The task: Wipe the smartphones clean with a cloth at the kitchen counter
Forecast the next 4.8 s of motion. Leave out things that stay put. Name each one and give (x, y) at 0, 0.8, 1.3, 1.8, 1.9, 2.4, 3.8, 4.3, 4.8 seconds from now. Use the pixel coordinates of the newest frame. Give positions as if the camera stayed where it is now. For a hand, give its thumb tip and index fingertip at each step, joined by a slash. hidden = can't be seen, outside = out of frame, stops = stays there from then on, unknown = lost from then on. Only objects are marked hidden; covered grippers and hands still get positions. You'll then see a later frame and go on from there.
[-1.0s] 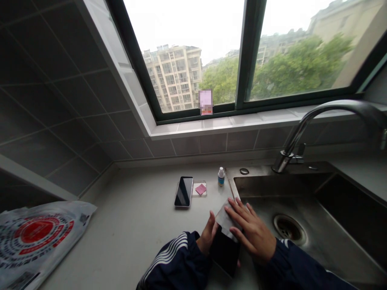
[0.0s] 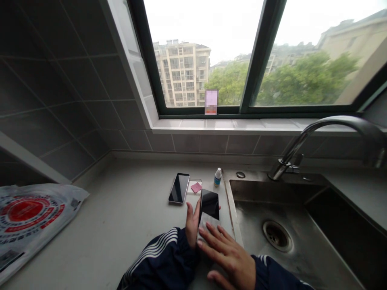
black smartphone with square corners: (209, 214) (215, 240) (211, 232) (206, 219) (204, 214) (196, 195) (196, 188) (196, 187) (193, 193)
white wiping cloth: (209, 234) (218, 220) (217, 225) (216, 225) (222, 229) (217, 234) (215, 236) stops
left hand: (188, 200)/(207, 196) (204, 212)/(218, 201) (205, 210)/(214, 202) (201, 204)/(207, 194) (200, 201)/(203, 191) (196, 190)/(188, 176) (204, 195)/(196, 180) (208, 193)/(195, 180) (182, 187)/(177, 176)
right hand: (209, 274)/(198, 243) (219, 235)/(214, 212) (221, 233)/(213, 216) (225, 234)/(216, 228) (229, 230)/(220, 224) (224, 229)/(217, 227) (221, 232)/(213, 230) stops

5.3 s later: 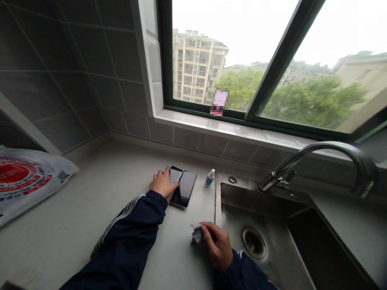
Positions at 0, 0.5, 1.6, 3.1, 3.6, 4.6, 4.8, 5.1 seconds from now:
black smartphone with rounded corners: (172, 178) (170, 178) (180, 201) (197, 233) (196, 234) (198, 223) (199, 223) (193, 234)
white wiping cloth: (197, 234) (197, 234) (202, 230) (209, 213) (205, 210) (199, 215) (199, 218) (204, 212)
left hand: (177, 181)/(168, 166) (176, 180)/(166, 163) (175, 184)/(188, 182) (199, 207)/(210, 206) (199, 206)/(208, 206) (193, 201)/(206, 202) (194, 203)/(209, 206) (194, 206)/(208, 205)
right hand: (204, 228)/(197, 225) (203, 229)/(197, 225) (208, 222)/(203, 221) (198, 229)/(202, 205) (194, 234)/(196, 209) (193, 249)/(187, 227) (196, 244)/(188, 227) (195, 236)/(194, 213)

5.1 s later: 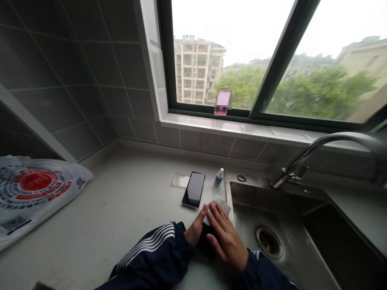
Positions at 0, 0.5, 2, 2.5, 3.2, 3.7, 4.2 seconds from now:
left hand: (207, 205)/(221, 204) (210, 207)/(220, 201) (213, 204)/(225, 210) (212, 205)/(222, 209) (217, 209)/(225, 211) (217, 209)/(224, 209) (217, 208)/(224, 207)
right hand: (211, 235)/(208, 212) (214, 228)/(212, 207) (212, 232)/(209, 211) (210, 234)/(207, 213) (214, 230)/(211, 210) stops

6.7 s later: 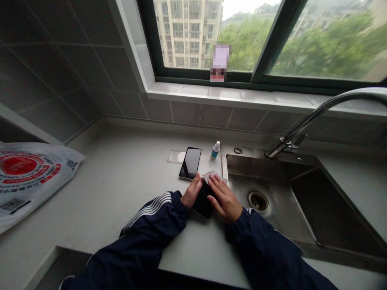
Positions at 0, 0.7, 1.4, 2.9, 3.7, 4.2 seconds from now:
white wiping cloth: (213, 180) (211, 180) (211, 182) (209, 183) (206, 184) (209, 183)
right hand: (211, 196)/(208, 179) (210, 199)/(205, 182) (209, 199)/(205, 182) (207, 201)/(203, 184) (205, 206)/(197, 191) (208, 201)/(202, 185)

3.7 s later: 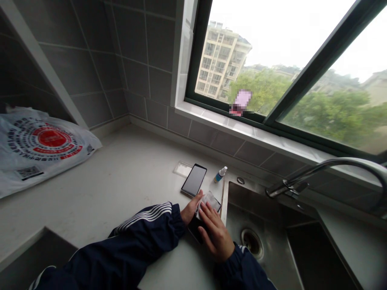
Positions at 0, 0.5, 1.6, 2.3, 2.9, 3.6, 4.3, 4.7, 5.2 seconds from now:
black smartphone with rounded corners: (204, 219) (202, 221) (202, 222) (202, 222) (204, 217) (205, 211) (205, 221) (205, 218) (204, 209)
white wiping cloth: (208, 205) (211, 205) (212, 204) (212, 204) (206, 207) (199, 220) (213, 203) (214, 202) (209, 212)
left hand: (203, 190)/(218, 198) (204, 191)/(219, 199) (206, 191)/(221, 196) (207, 191)/(220, 196) (204, 189)/(220, 198) (196, 185)/(212, 193) (204, 192)/(221, 197) (203, 191)/(217, 193) (197, 186)/(213, 189)
right hand: (203, 228)/(199, 210) (206, 223)/(205, 205) (203, 226)/(207, 204) (209, 220)/(209, 201) (199, 236)/(197, 213) (196, 243)/(189, 228) (208, 220)/(214, 201) (212, 219)/(215, 201) (207, 229)/(201, 219)

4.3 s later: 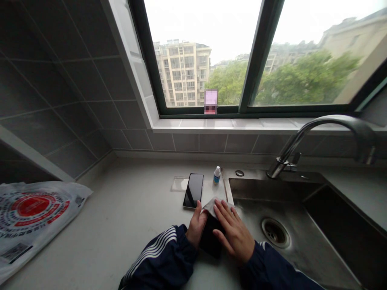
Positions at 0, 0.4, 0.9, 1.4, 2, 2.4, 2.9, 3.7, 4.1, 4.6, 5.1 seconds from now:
black smartphone with rounded corners: (212, 231) (211, 228) (209, 219) (209, 217) (214, 233) (214, 232) (214, 235) (212, 232) (212, 230) (213, 219) (211, 218)
white wiping cloth: (215, 209) (216, 208) (213, 220) (207, 228) (216, 212) (217, 213) (216, 207) (212, 211) (211, 215) (207, 228) (214, 236)
left hand: (202, 201)/(221, 200) (201, 201)/(216, 197) (194, 197)/(211, 194) (192, 197)/(209, 197) (201, 202)/(218, 202) (204, 202)/(221, 204) (204, 203)/(221, 200) (202, 200)/(219, 199) (200, 199)/(217, 201) (195, 199)/(218, 202) (194, 199)/(219, 203)
right hand: (217, 229)/(214, 207) (219, 226)/(216, 206) (216, 240)/(206, 231) (209, 262)/(198, 241) (213, 237)/(207, 218) (215, 233)/(208, 214) (219, 224)/(214, 205) (214, 223)/(208, 210) (214, 226)/(205, 216) (208, 254)/(198, 246) (217, 260)/(208, 254)

